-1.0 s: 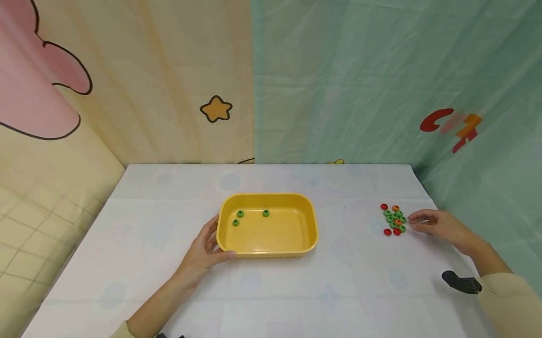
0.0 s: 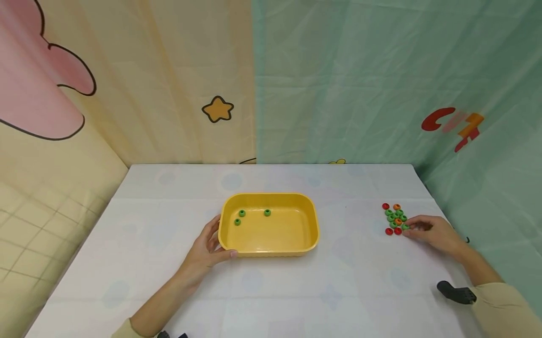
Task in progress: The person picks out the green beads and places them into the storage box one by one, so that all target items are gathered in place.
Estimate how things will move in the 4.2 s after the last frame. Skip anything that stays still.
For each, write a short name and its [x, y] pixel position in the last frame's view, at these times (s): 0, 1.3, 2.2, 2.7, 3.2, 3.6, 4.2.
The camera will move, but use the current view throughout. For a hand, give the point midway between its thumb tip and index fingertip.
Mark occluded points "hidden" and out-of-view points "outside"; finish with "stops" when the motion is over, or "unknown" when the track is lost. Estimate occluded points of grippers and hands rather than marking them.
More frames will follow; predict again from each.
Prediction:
green bead: [406, 226] [376, 205] [334, 197] [318, 195] [305, 196] [294, 196] [275, 195]
right hand: [405, 230] [374, 209] [333, 201] [317, 200] [303, 200] [293, 199] [273, 198]

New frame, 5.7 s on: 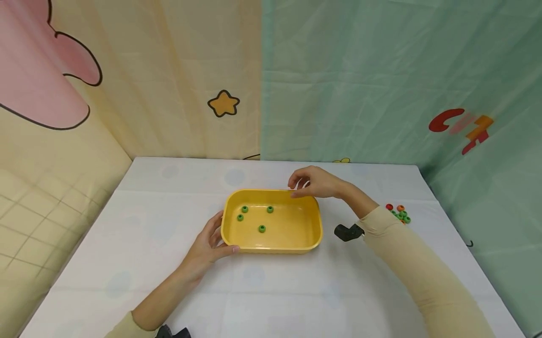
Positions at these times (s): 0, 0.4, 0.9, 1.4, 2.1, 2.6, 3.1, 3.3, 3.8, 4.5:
right hand: [289, 193] [307, 191] [328, 190] [346, 189] [374, 193] [397, 199] [409, 212] [409, 217] stops

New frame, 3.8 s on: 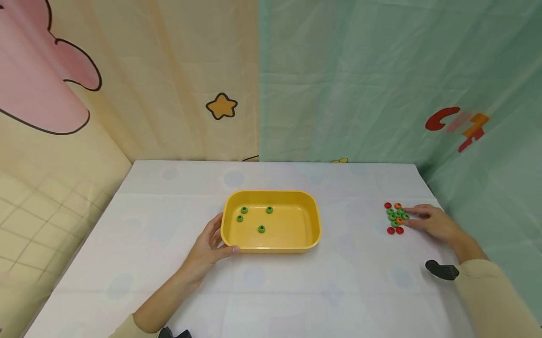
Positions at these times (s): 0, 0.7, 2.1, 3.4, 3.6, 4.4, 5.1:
green bead: [406, 217] [412, 213] [372, 196] [341, 194] [336, 193] [316, 189] [295, 189]
right hand: [406, 217] [408, 215] [369, 199] [337, 197] [333, 197] [312, 195] [291, 194]

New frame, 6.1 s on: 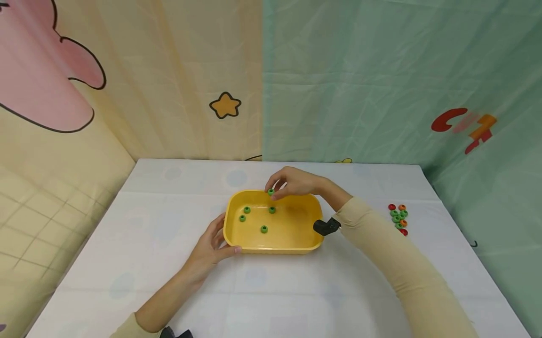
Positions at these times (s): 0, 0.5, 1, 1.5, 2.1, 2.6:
green bead: [271, 192] [261, 207] stops
right hand: [267, 197] [261, 196] [272, 195] [288, 193] [313, 192] [335, 190]

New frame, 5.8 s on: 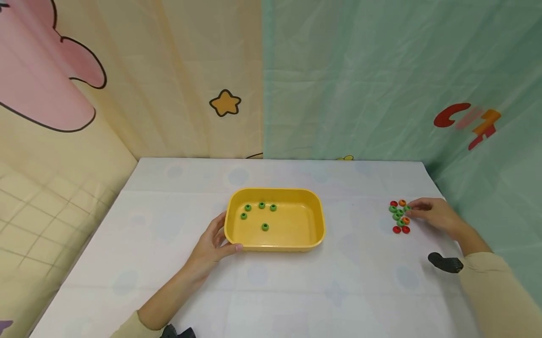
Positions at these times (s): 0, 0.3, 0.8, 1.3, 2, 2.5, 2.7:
green bead: [408, 208] [405, 205] [392, 200] [379, 196] [355, 195] [344, 193] [338, 191]
right hand: [407, 211] [404, 209] [391, 203] [377, 200] [354, 197] [343, 195] [338, 195]

